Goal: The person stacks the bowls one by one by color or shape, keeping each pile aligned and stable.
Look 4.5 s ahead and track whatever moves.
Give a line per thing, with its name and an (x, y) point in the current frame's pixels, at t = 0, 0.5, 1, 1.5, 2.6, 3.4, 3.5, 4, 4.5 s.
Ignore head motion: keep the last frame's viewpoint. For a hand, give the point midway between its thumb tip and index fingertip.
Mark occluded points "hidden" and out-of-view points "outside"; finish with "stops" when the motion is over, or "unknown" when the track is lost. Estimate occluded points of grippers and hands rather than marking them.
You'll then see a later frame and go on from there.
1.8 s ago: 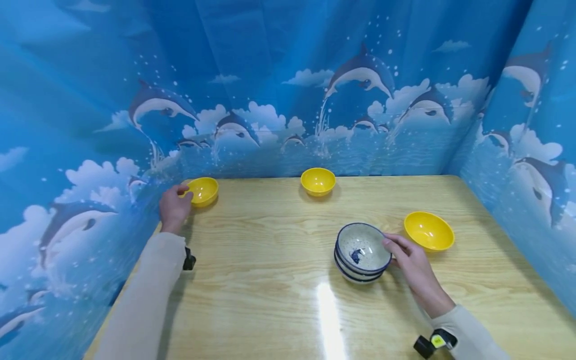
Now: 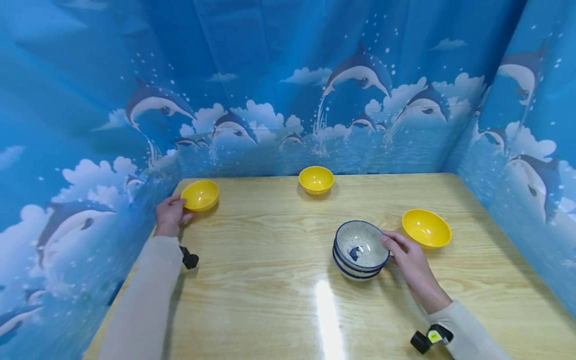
yellow plastic bowl: (200, 195) (211, 199) (224, 206) (237, 215) (255, 240) (262, 253) (262, 254) (264, 259) (263, 259)
left hand: (180, 198) (192, 197) (208, 200) (222, 204) (247, 222) (255, 235) (255, 235) (257, 239) (256, 240)

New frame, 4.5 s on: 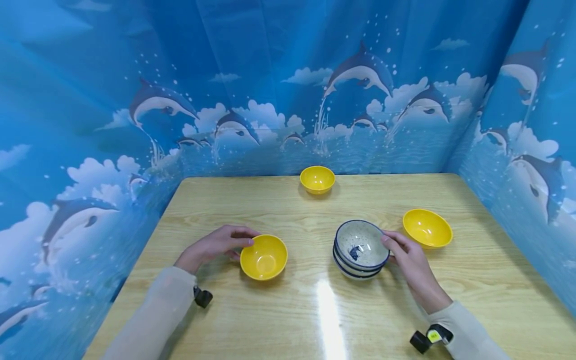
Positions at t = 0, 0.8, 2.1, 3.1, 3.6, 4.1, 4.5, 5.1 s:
yellow plastic bowl: (428, 229) (428, 229) (428, 229) (427, 229) (427, 229) (423, 227) (417, 220) (408, 208)
right hand: (382, 233) (390, 225) (438, 202) (447, 220) (446, 224) (443, 220) (437, 213) (427, 199)

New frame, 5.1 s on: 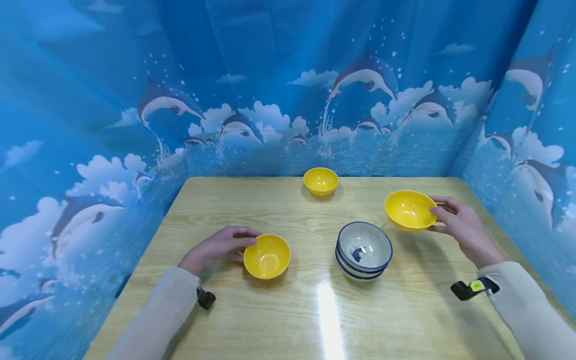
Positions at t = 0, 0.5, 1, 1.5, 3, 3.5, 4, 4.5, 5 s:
yellow plastic bowl: (267, 257) (267, 257) (268, 257) (268, 257) (266, 263) (264, 271) (266, 276) hidden hidden
yellow plastic bowl: (411, 210) (391, 205) (362, 203) (339, 208) (282, 237) (274, 247) (269, 252) stops
right hand: (431, 202) (408, 195) (379, 191) (354, 195) (297, 223) (289, 232) (284, 238) (284, 242) (283, 242)

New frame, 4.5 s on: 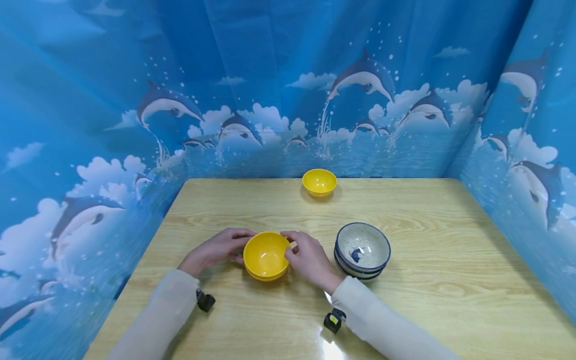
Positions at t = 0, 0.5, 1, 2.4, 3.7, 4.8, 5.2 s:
right hand: (283, 242) (282, 243) (283, 238) (313, 167) (334, 166) (331, 177) (331, 179)

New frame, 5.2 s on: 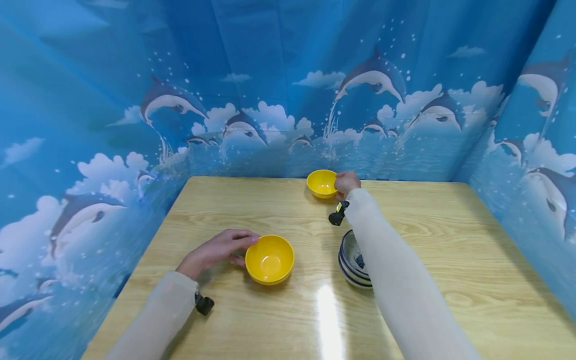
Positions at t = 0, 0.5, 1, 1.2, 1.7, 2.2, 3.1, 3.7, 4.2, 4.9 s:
yellow plastic bowl: (323, 184) (322, 184) (323, 179) (323, 176) (321, 179) (314, 181) (307, 195) (297, 216) (288, 230) (278, 248)
right hand: (337, 180) (335, 182) (336, 176) (336, 172) (334, 170) (327, 172) (319, 183) (309, 203) (300, 217) (291, 232)

